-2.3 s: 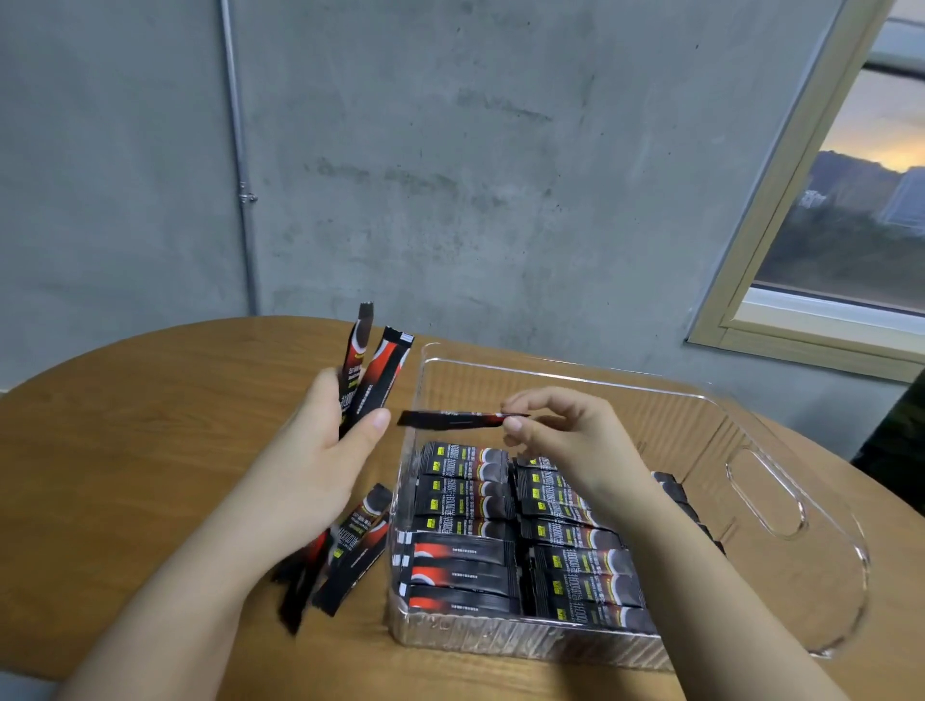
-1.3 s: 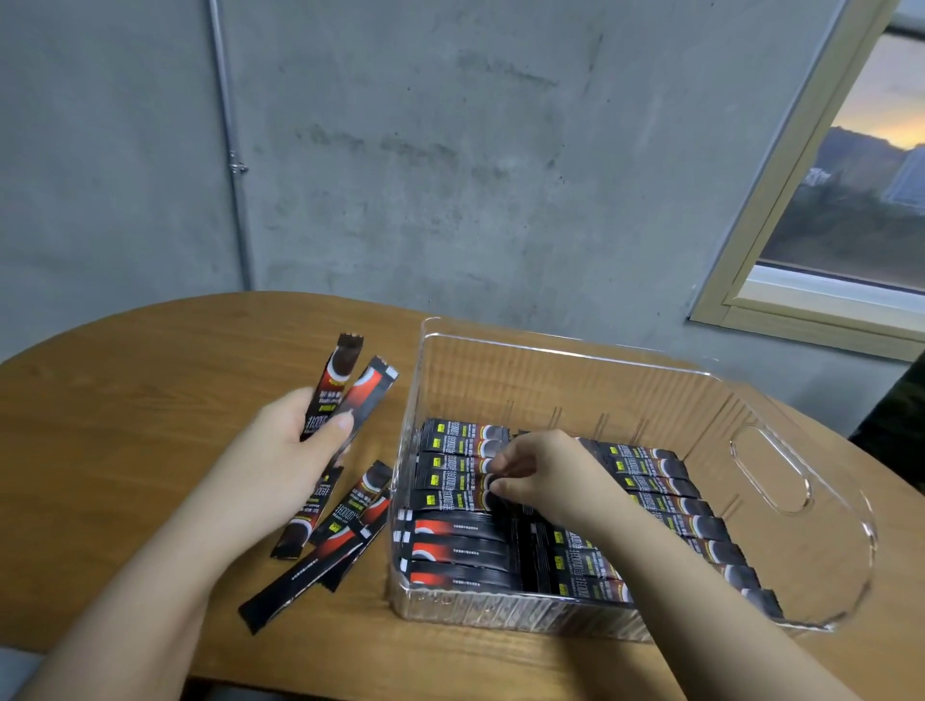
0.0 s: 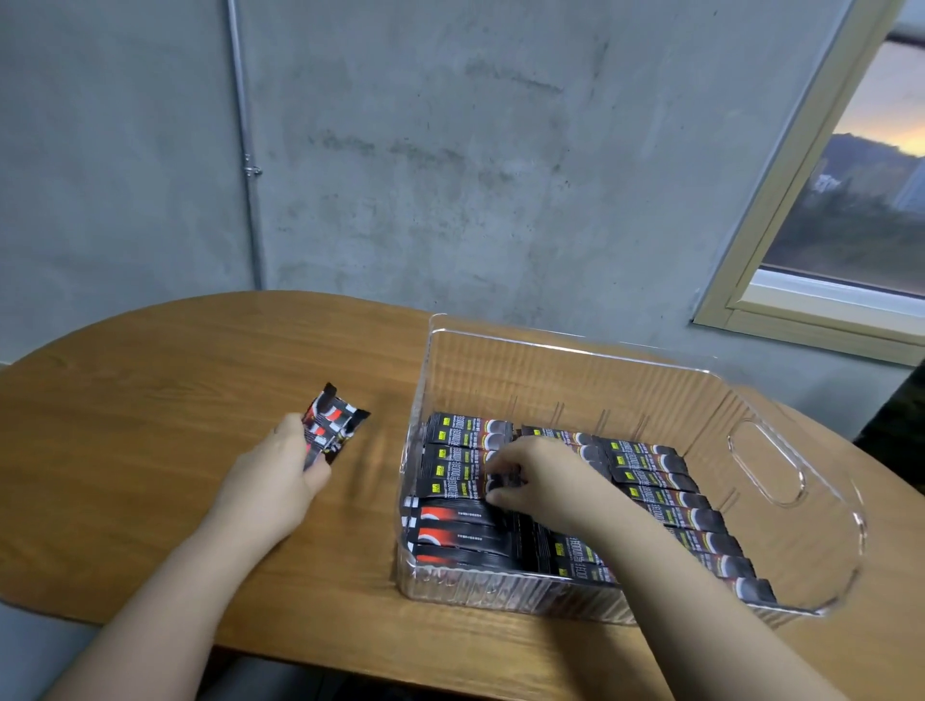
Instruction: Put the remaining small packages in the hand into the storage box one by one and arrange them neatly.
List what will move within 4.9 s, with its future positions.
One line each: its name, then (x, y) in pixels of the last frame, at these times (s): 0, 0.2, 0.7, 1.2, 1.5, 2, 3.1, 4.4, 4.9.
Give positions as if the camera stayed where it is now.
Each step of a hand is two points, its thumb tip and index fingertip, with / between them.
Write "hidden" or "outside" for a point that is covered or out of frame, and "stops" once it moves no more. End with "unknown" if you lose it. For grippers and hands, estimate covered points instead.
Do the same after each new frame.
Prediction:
bunch of black and red stick packets: (324, 431) (318, 385) (397, 387) (386, 388) (380, 391) (379, 391) (389, 405) stops
black coffee stick packet: hidden (358, 377) (471, 394) (499, 418) (486, 491) (456, 512) (437, 511) stops
black coffee stick packet: hidden hidden hidden hidden hidden hidden (422, 400) (459, 540) (450, 544)
left hand: (321, 449)/(304, 439) (335, 401)/(329, 387) (446, 418)/(432, 394) (428, 421)/(428, 384) (423, 419)/(420, 399) (424, 422)/(420, 401) (420, 405)/(403, 399) (416, 425)/(420, 413) (421, 425)/(422, 411)
right hand: (485, 491)/(481, 480) (468, 492)/(469, 469) (463, 383)/(464, 409) (532, 415)/(536, 418) (518, 471)/(531, 492) (465, 515)/(461, 494) (434, 423)/(436, 434) (440, 527)/(438, 485) (462, 553)/(443, 521)

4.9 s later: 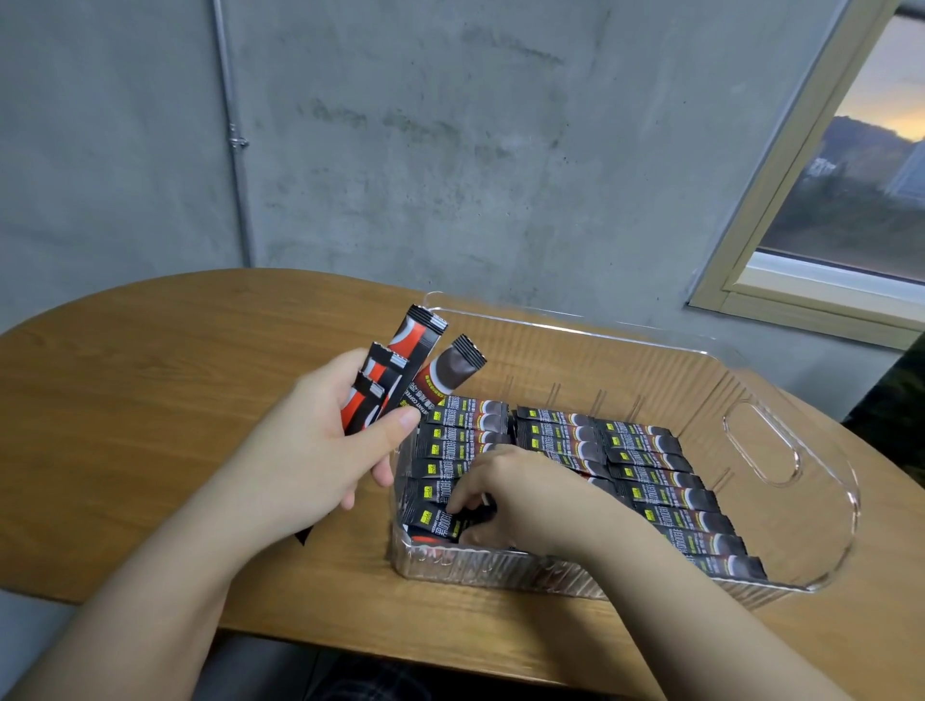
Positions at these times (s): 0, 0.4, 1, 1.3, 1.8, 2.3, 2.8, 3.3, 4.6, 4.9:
bunch of black and red stick packets: (380, 384) (378, 385) (376, 382) (377, 386) (361, 371) (366, 380) (365, 378) (368, 381) (359, 376) (359, 378)
black coffee stick packet: (445, 523) (439, 520) (444, 515) (456, 507) stops
black coffee stick packet: (438, 379) (437, 379) (435, 376) (446, 387) (466, 462) (457, 536) (455, 537) (441, 533) (462, 536) (462, 536)
black coffee stick packet: hidden hidden hidden (413, 358) (400, 342) (407, 347) (406, 343) (409, 343) (399, 338) (400, 339)
left hand: (416, 404)/(417, 390) (415, 404)/(419, 387) (412, 402)/(416, 384) (421, 405)/(414, 388) (405, 377)/(394, 368) (411, 386)/(398, 382) (414, 383)/(400, 382) (415, 384)/(399, 385) (406, 381)/(391, 380) (407, 384)/(392, 381)
right hand: (457, 532)/(438, 500) (458, 515)/(432, 495) (449, 528)/(438, 502) (440, 470)/(443, 450) (505, 461)/(502, 462) (478, 514)/(482, 519) (470, 537)/(477, 523) (446, 536)/(455, 526) (460, 462)/(451, 452) (456, 464)/(469, 455)

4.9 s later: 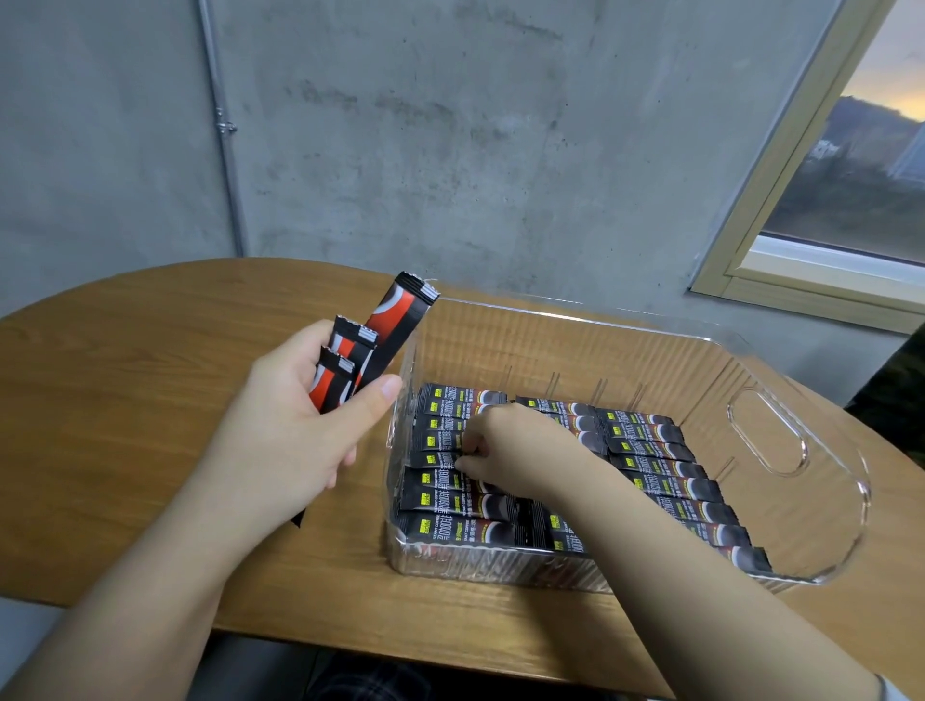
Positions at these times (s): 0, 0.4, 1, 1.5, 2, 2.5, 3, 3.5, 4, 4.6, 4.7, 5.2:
bunch of black and red stick packets: (347, 370) (345, 368) (341, 367) (353, 381) (382, 364) (343, 360) (343, 361) (323, 369) (335, 371) stops
black coffee stick packet: (439, 460) (437, 457) (458, 457) stops
black coffee stick packet: (390, 328) (388, 328) (383, 324) (426, 372) (449, 396) (481, 369) (451, 394) (451, 397) (445, 395) stops
left hand: (398, 376)/(382, 373) (395, 372)/(380, 371) (394, 370)/(378, 370) (414, 376)/(398, 381) (435, 381)/(435, 378) (388, 351)/(384, 350) (361, 346)/(368, 363) (347, 353)/(349, 348) (339, 356)/(364, 356) (336, 356)/(361, 357) (347, 354)/(364, 356) (355, 354)/(366, 357)
right hand: (453, 456)/(467, 447) (448, 458)/(471, 448) (467, 483)/(468, 473) (448, 378)/(445, 346) (456, 413)/(472, 413) (473, 378)/(478, 380) (461, 392)/(464, 371) (469, 404)/(470, 392) (457, 405)/(466, 396) (455, 398)/(464, 392) (459, 398)/(464, 394) (484, 381)/(472, 383)

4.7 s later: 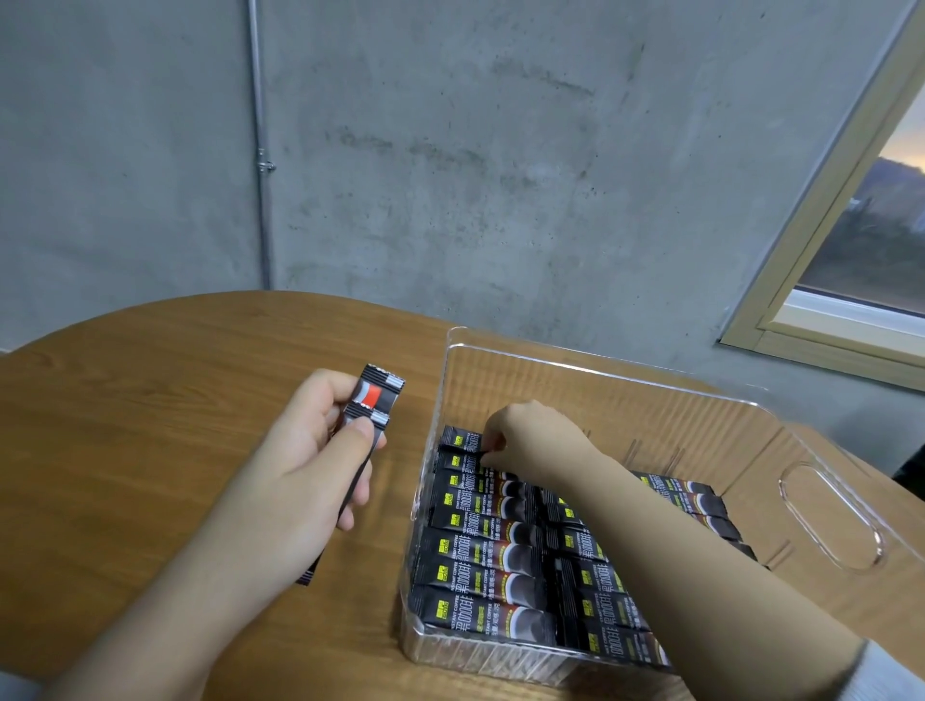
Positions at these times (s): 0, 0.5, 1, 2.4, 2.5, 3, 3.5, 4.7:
black coffee stick packet: hidden hidden (371, 486) (525, 417) (504, 462) (494, 466) stops
black coffee stick packet: hidden hidden (368, 400) (409, 385) (397, 387) (413, 395) (466, 408) (486, 478)
left hand: (373, 411)/(392, 416) (383, 413)/(395, 420) (414, 426)/(406, 402) (449, 356)/(432, 354) (425, 358)/(412, 379) (413, 372)/(429, 395) (451, 348)/(449, 336) (437, 398)/(485, 393)
right hand: (482, 452)/(487, 448) (509, 435)/(496, 435) (456, 410)/(450, 406) (504, 440)/(510, 427) (506, 476)/(513, 464) (484, 447)/(485, 419) (461, 387)/(450, 363) (512, 479)/(517, 477)

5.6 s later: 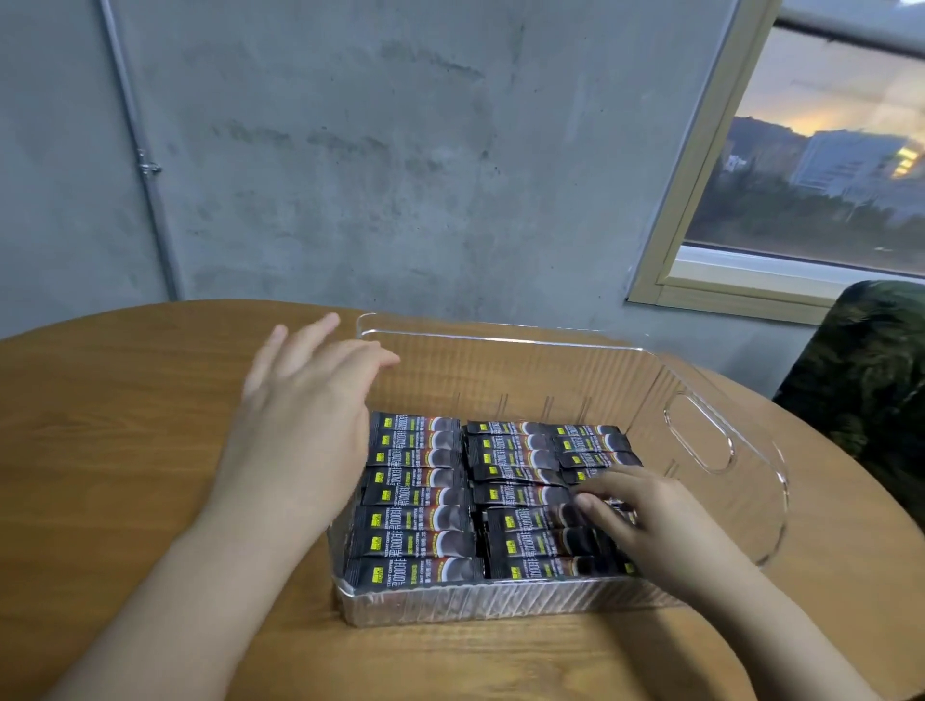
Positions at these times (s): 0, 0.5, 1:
left hand: (348, 403)/(389, 367) (481, 512)/(484, 460) (366, 461)/(387, 416)
right hand: (574, 498)/(568, 502) (604, 494)/(585, 500) (520, 479)/(502, 464)

